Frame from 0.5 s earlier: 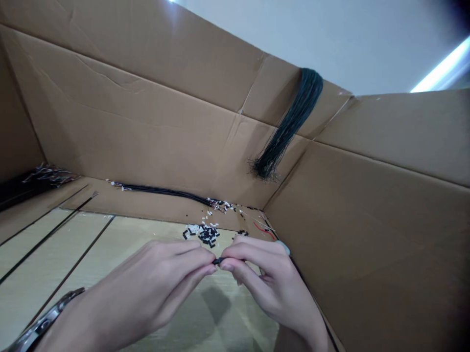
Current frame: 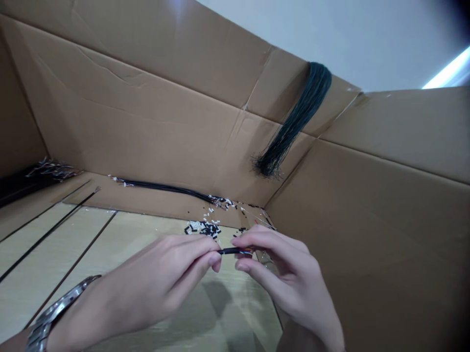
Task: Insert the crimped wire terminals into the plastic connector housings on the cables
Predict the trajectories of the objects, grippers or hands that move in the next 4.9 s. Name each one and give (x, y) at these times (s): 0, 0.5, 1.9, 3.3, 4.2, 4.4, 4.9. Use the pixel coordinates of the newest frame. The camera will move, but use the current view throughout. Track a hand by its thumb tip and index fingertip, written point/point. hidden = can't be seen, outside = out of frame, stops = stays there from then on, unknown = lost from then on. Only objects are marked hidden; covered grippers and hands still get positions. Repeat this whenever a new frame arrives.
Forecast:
black cable with colored wire ends: (222, 251) (221, 252) (186, 325) (175, 295) (170, 311) (169, 311) (170, 317)
short black tubing sleeve: hidden hidden hidden (226, 230) (224, 242) stops
left hand: (213, 257)/(214, 275) (216, 256)/(223, 269) (236, 279)/(220, 298) (217, 218)/(217, 229) (224, 241)/(210, 262) (223, 241)/(212, 262) (225, 243)/(219, 264)
right hand: (231, 263)/(230, 247) (225, 251)/(218, 250) (277, 226)/(283, 252) (228, 233)/(228, 233) (223, 248)/(218, 264) (228, 250)/(206, 240) (237, 251)/(215, 239)

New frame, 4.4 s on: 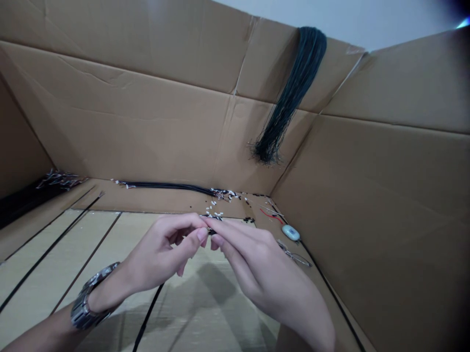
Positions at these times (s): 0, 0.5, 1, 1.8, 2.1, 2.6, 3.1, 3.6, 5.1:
black cable with colored wire ends: (154, 300) (156, 305) (163, 305) (173, 296) (172, 296) (173, 290) (134, 306) (168, 295) hidden
short black tubing sleeve: (211, 232) (213, 230) (211, 234) (203, 249) hidden hidden hidden hidden hidden
left hand: (209, 230)/(201, 252) (211, 231)/(208, 253) (210, 238)/(201, 264) (207, 251)/(201, 280) (209, 233)/(194, 235) (206, 253)/(190, 278) (207, 245)/(202, 265) (216, 236)/(202, 259) unknown
right hand: (216, 239)/(193, 230) (224, 238)/(201, 229) (223, 239)/(205, 231) (210, 253)/(193, 251) (214, 245)/(197, 244) (216, 240)/(205, 242) (209, 234)/(211, 252) (209, 226)/(215, 249) (190, 228)/(192, 222)

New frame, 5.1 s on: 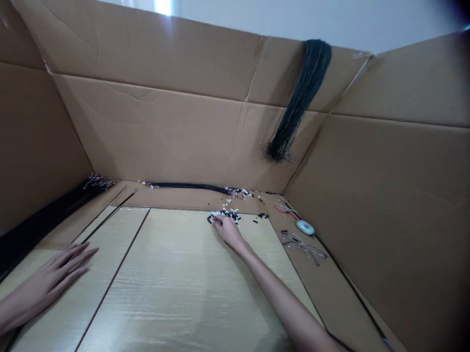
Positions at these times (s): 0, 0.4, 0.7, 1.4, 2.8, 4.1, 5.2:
black cable with colored wire ends: hidden (345, 339) (345, 339) (345, 339) (225, 265) hidden (243, 271)
right hand: (210, 223)/(211, 217) (209, 223)/(210, 217) (212, 220)/(214, 215) (213, 223)/(214, 217) (234, 221)/(220, 237) (224, 202)/(219, 195) (231, 192)/(232, 195)

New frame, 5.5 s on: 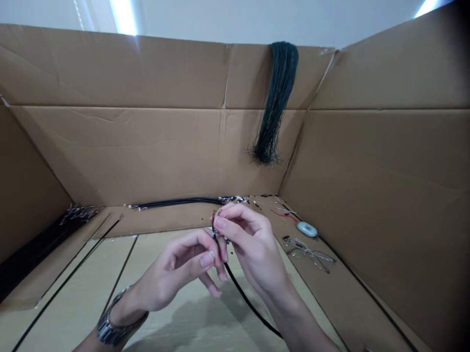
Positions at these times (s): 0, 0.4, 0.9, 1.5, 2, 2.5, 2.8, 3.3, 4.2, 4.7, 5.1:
black cable with colored wire ends: (247, 302) (249, 293) (243, 298) (198, 284) (208, 285) (220, 277) (220, 280) (218, 284) (225, 289) (227, 311) (245, 320)
white plastic connector housing: hidden hidden (203, 247) (178, 249) (185, 248) (195, 238) (195, 240) hidden hidden (184, 240) (193, 244)
left hand: (214, 253)/(221, 266) (211, 254)/(218, 267) (201, 246)/(209, 261) (174, 248)/(172, 268) (183, 247)/(180, 267) (194, 236)/(191, 255) (194, 238)/(188, 257) (194, 240)/(194, 256) (223, 249)/(223, 264) (182, 237)/(183, 258) (191, 239)/(192, 260)
right hand: (213, 218)/(219, 226) (216, 215)/(222, 229) (213, 213)/(214, 221) (193, 215)/(196, 221) (206, 219)/(207, 226) (213, 212)/(215, 221) (213, 221)/(216, 226) (200, 226)/(200, 228) (203, 229)/(210, 239) (209, 256)/(199, 262) (225, 257)/(219, 280)

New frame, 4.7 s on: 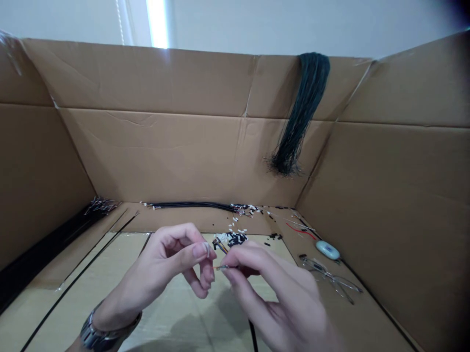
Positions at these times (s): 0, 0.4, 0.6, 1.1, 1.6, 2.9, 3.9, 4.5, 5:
black cable with colored wire ends: (252, 330) (270, 344) (275, 349) (271, 328) (274, 330) (266, 323) (264, 330) (269, 337) (270, 351)
white plastic connector housing: (206, 248) (215, 253) (215, 254) (216, 251) (222, 250) (219, 243) (217, 249) (221, 248) (214, 258)
left hand: (206, 245)/(204, 266) (215, 248)/(212, 269) (215, 249)/(210, 271) (224, 250)/(223, 261) (228, 250)/(226, 256) (219, 244)/(230, 240) (217, 249)/(225, 241) (219, 252)/(227, 245) (214, 256)/(220, 250)
right hand: (230, 267)/(223, 273) (246, 271)/(241, 295) (248, 271)/(245, 292) (237, 257)/(240, 267) (237, 251)/(241, 264) (233, 239)/(237, 253) (229, 249)/(230, 254) (231, 244)/(234, 256) (224, 254)/(226, 262)

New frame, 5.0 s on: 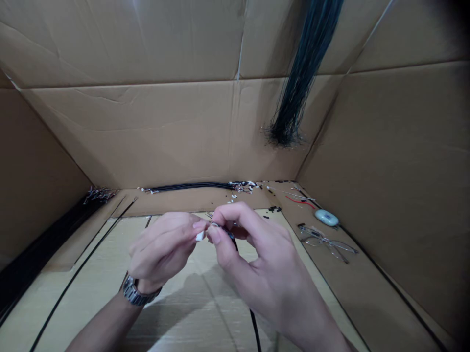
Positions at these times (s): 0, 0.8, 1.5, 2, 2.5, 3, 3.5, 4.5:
black cable with colored wire ends: (254, 325) (241, 314) (229, 323) (226, 325) (228, 327) (227, 331) stops
white plastic connector housing: (200, 236) (199, 253) (190, 263) (189, 268) stops
left hand: (201, 233)/(204, 227) (189, 250)/(200, 275) (183, 251)/(184, 287) (186, 252)/(186, 288) (188, 257)/(179, 291) (188, 256)/(177, 291) (187, 259)/(175, 292) (191, 260)/(176, 290)
right hand: (208, 231)/(211, 239) (219, 246)/(205, 256) (223, 267)/(211, 273) (210, 282)/(197, 272) (213, 283)/(196, 279) (211, 284)/(196, 285) (214, 285)/(197, 284) (214, 281)/(199, 272)

